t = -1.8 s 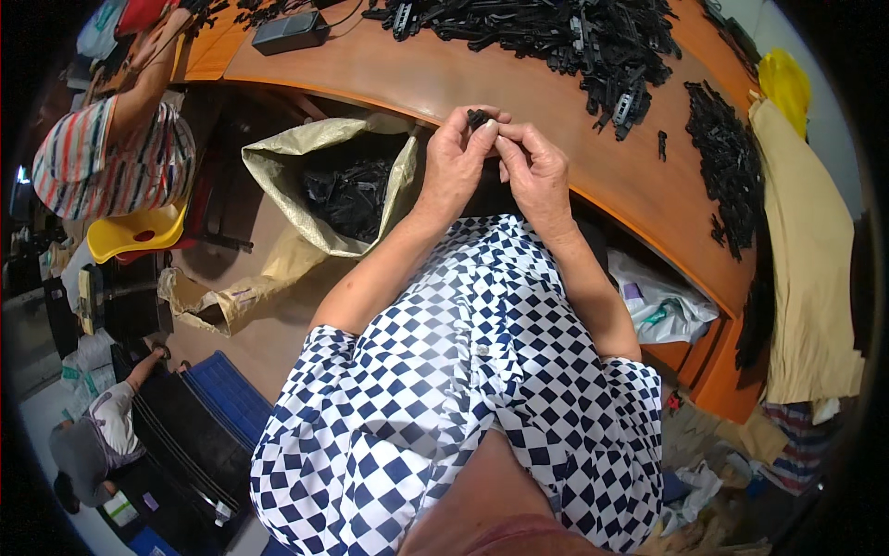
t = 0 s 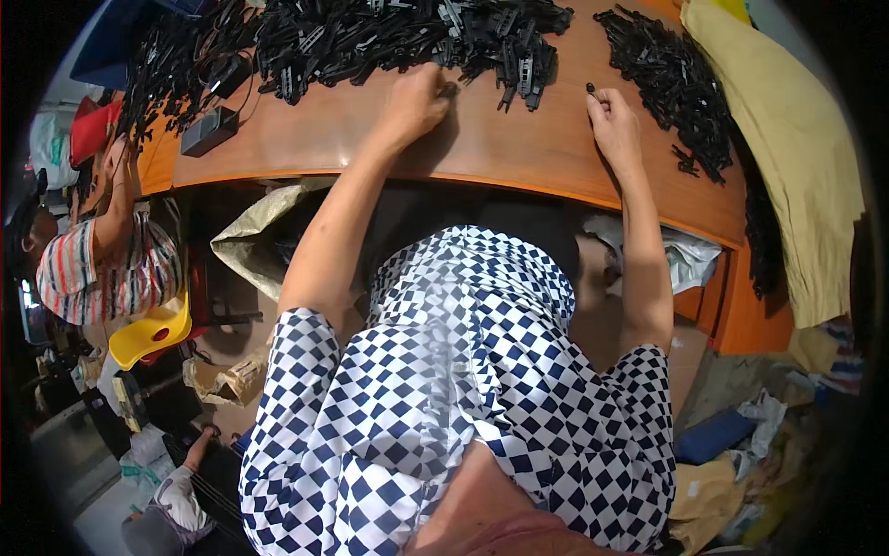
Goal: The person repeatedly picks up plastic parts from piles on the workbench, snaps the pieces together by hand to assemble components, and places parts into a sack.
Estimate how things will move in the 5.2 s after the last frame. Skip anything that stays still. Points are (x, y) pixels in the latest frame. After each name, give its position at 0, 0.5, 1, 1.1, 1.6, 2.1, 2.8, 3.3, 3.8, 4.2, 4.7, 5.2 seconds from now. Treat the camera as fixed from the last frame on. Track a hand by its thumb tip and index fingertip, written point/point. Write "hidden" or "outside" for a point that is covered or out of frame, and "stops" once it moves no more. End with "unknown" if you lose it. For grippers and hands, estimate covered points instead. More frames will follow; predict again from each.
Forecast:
small black forked clip: (593, 92) (561, 104) (571, 102) (575, 102) (591, 106) (537, 100) (469, 114) hidden hidden hidden hidden hidden
long black plastic housing: hidden hidden hidden hidden hidden (500, 91) (469, 112) (456, 133) (298, 192) hidden hidden hidden
small black forked clip: hidden hidden hidden hidden hidden hidden hidden hidden hidden (548, 97) (555, 90) (487, 87)
left hand: (449, 92)/(438, 82) (434, 88)/(430, 72) (531, 101)/(524, 88) (555, 112)/(552, 102) (543, 63)/(514, 48) (502, 98)/(487, 82) (480, 111)/(477, 103) (457, 131)/(466, 117) (313, 186)/(304, 171) (439, 69)/(450, 55) (479, 45)/(477, 37) (471, 82)/(476, 71)
right hand: (592, 97)/(595, 93) (564, 111)/(563, 110) (569, 106)/(568, 102) (579, 105)/(577, 101) (586, 107)/(586, 104) (547, 110)/(540, 100) (487, 125)/(482, 118) (460, 151)/(464, 136) (533, 119)/(546, 104) (554, 108)/(562, 101) (563, 87)/(553, 83) (497, 91)/(490, 85)

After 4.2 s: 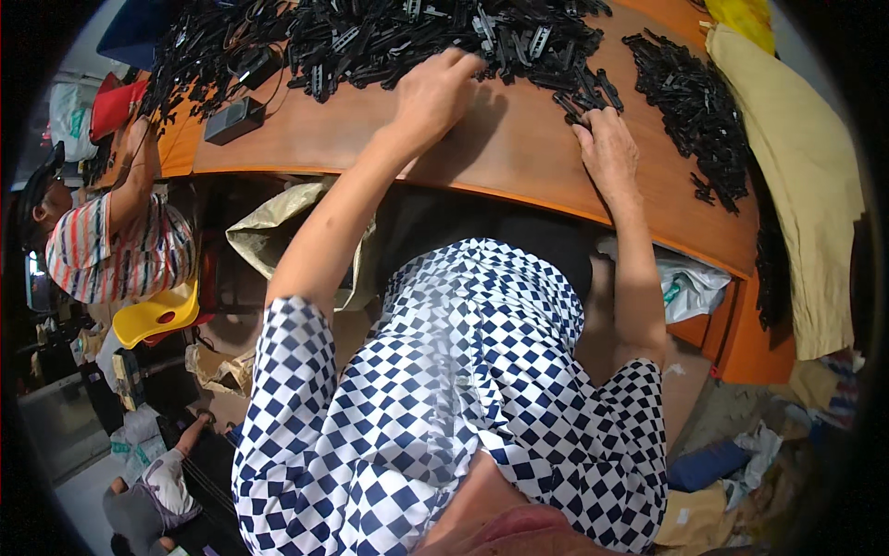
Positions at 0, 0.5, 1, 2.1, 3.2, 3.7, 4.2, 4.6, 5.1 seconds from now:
small black forked clip: (574, 117) (582, 111) (516, 103) hidden hidden hidden hidden hidden hidden
long black plastic housing: hidden hidden (505, 92) (523, 138) hidden hidden hidden hidden hidden
long black plastic housing: hidden hidden hidden hidden (506, 87) (471, 94) (467, 105) (480, 120) (322, 168)
left hand: (469, 80)/(482, 67) (510, 60)/(509, 51) (501, 96)/(507, 85) (523, 136)/(530, 129) (487, 87)/(494, 77) (464, 99)/(463, 73) (467, 102)/(466, 90) (471, 116)/(478, 100) (336, 169)/(328, 154)
right hand: (579, 128)/(588, 122) (590, 109)/(580, 104) (526, 108)/(519, 101) (516, 156)/(516, 147) (527, 102)/(529, 87) (483, 108)/(483, 97) (474, 120)/(478, 102) (475, 140)/(485, 122) (551, 134)/(560, 121)

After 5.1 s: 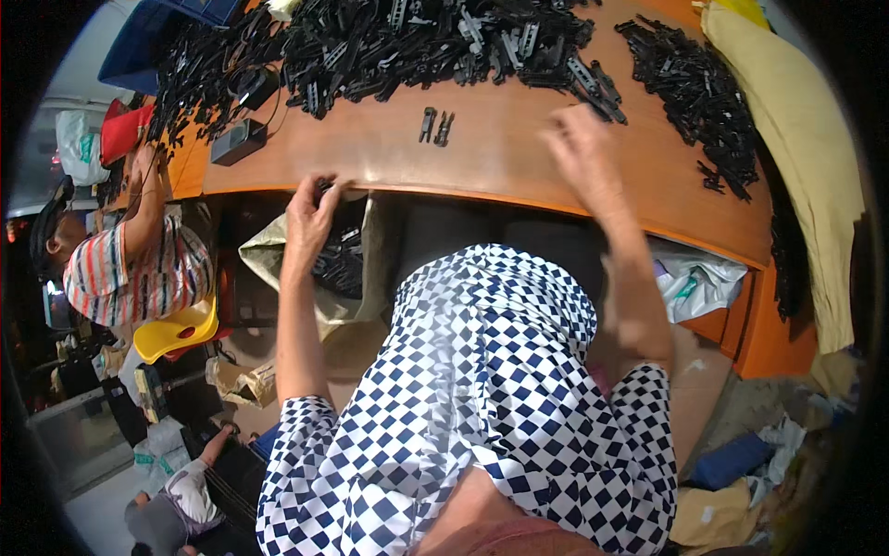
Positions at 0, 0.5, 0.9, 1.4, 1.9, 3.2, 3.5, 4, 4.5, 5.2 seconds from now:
small black forked clip: (443, 129) (542, 142) (619, 160) (643, 167) stops
small black forked clip: (588, 117) (590, 118) (640, 141) (653, 147) (546, 118) hidden hidden hidden hidden hidden
long black plastic housing: hidden hidden hidden hidden (536, 120) (551, 153) (557, 154) (549, 149) (535, 150) (539, 157)
left hand: (337, 187)/(329, 173) (454, 134)/(443, 106) (599, 165)/(601, 152) (557, 126)/(547, 119) (535, 130)/(533, 114) (545, 142)/(553, 129) (542, 138)/(553, 128) (531, 137)/(545, 123) (524, 143)/(536, 129) (527, 149)/(538, 139)
right hand: (547, 136)/(555, 121) (593, 127)/(601, 121) (635, 152)/(637, 150) (642, 159)/(645, 159) (541, 141)/(553, 135) (541, 167)/(556, 161) (544, 175)/(565, 152) (539, 172)/(561, 157) (525, 169)/(546, 153) (530, 175)/(550, 151)

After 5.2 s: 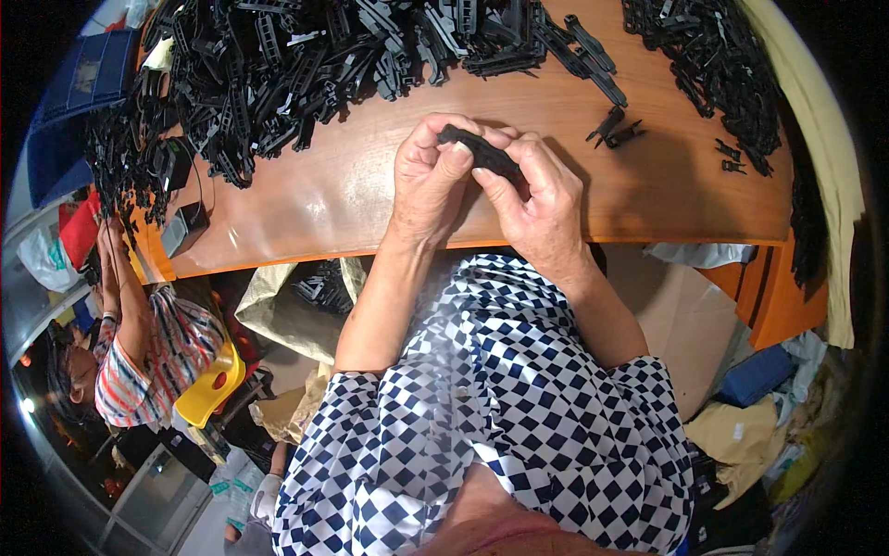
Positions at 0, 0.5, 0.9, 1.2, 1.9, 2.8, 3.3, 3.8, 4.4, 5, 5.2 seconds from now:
small black forked clip: (606, 126) (606, 126) (606, 126) (606, 126) (606, 126) (428, 175) (399, 173) (377, 175) hidden hidden hidden
long black plastic housing: (481, 153) (488, 148) (487, 160) (458, 124) (426, 81) (415, 191) hidden hidden hidden hidden hidden
long black plastic housing: hidden hidden hidden hidden hidden (434, 137) (418, 139) (403, 143) (385, 180) (393, 194) (395, 191)
left hand: (462, 153)/(474, 131) (465, 149)/(490, 115) (472, 157)/(505, 127) (477, 103)/(488, 100) (455, 72)/(440, 56) (413, 131)/(439, 121) (390, 142)/(432, 147) (418, 147)/(419, 126) (360, 189)/(370, 161) (372, 206)/(383, 176) (364, 197)/(375, 180)
right hand: (477, 172)/(493, 138) (488, 164)/(508, 150) (477, 183)/(491, 155) (549, 151)/(554, 136) (605, 90)/(592, 75) (477, 130)/(471, 122) (451, 144)/(443, 127) (436, 149)/(433, 142) (394, 215)/(408, 161) (397, 209)/(405, 185) (398, 220)/(399, 185)

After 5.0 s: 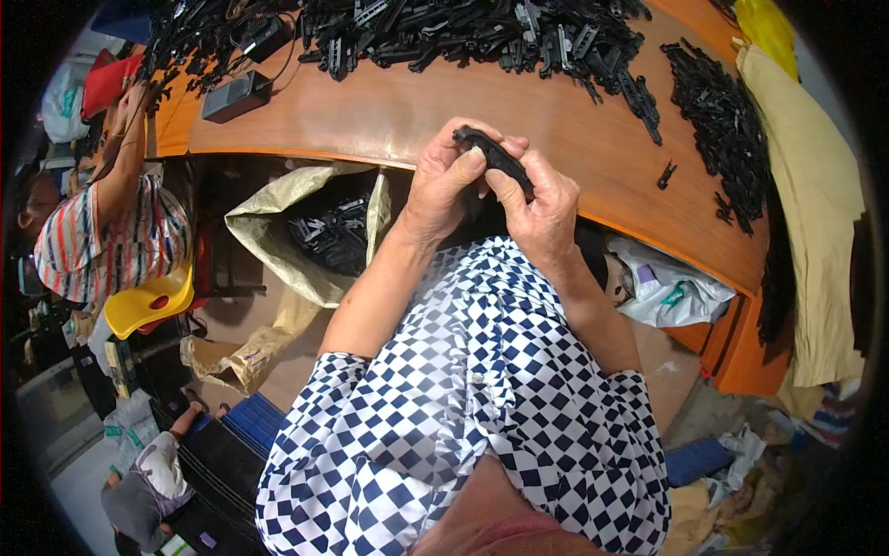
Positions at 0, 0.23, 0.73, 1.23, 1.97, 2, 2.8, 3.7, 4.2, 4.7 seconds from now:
small black forked clip: (667, 175) (667, 175) (656, 168) (655, 145) (617, 110) (613, 102) (527, 91) hidden hidden hidden
long black plastic housing: hidden hidden hidden hidden hidden hidden (514, 87) (517, 113) (525, 124) (538, 141)
left hand: (479, 154)/(492, 136) (463, 147)/(473, 139) (307, 180)/(293, 169) (516, 87)/(527, 74) (561, 35)/(565, 29) (559, 29)/(564, 24) (518, 91)/(520, 61) (506, 100)/(514, 83) (513, 117)/(525, 100) (536, 129)/(549, 109)
right hand: (486, 172)/(500, 155) (478, 184)/(488, 155) (661, 176)/(659, 155) (652, 157)/(651, 150) (621, 119)/(610, 109) (619, 112)/(608, 101) (536, 102)/(532, 95) (511, 140)/(533, 121) (517, 144)/(538, 134) (525, 163)/(539, 157)

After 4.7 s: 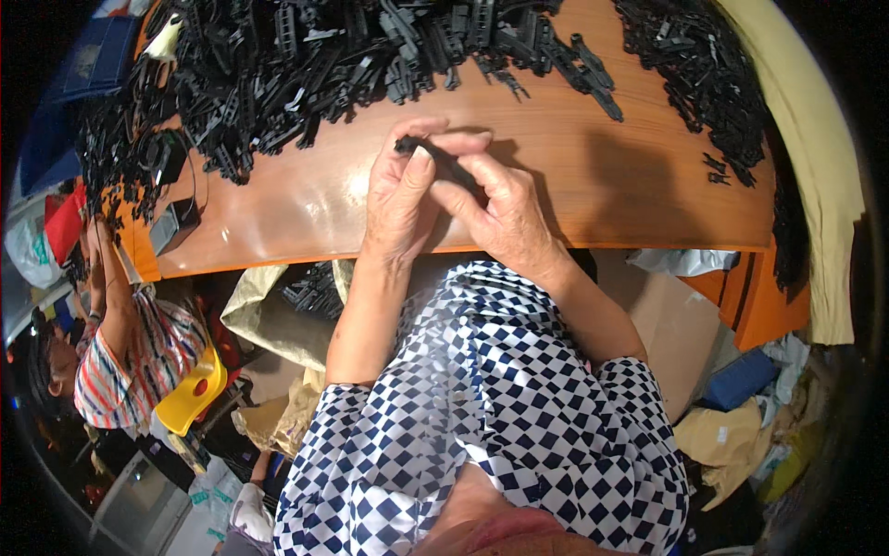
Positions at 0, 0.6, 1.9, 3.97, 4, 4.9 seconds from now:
long black plastic housing: (439, 161) (447, 101) hidden hidden hidden hidden
long black plastic housing: (604, 99) (546, 107) (559, 103) (453, 133) (452, 133) (403, 168)
small black forked clip: hidden hidden (587, 130) (480, 124) (479, 124) hidden
small black forked clip: hidden hidden (577, 132) (606, 121) stops
left hand: (425, 158)/(438, 121) (475, 95)/(474, 82) (467, 136)/(466, 125) (468, 141)/(468, 108) (470, 143)/(469, 109) (388, 161)/(395, 135)
right hand: (435, 189)/(452, 170) (557, 128)/(568, 121) (589, 133)/(592, 126) (492, 144)/(487, 128) (490, 143)/(485, 129) (415, 196)/(433, 147)

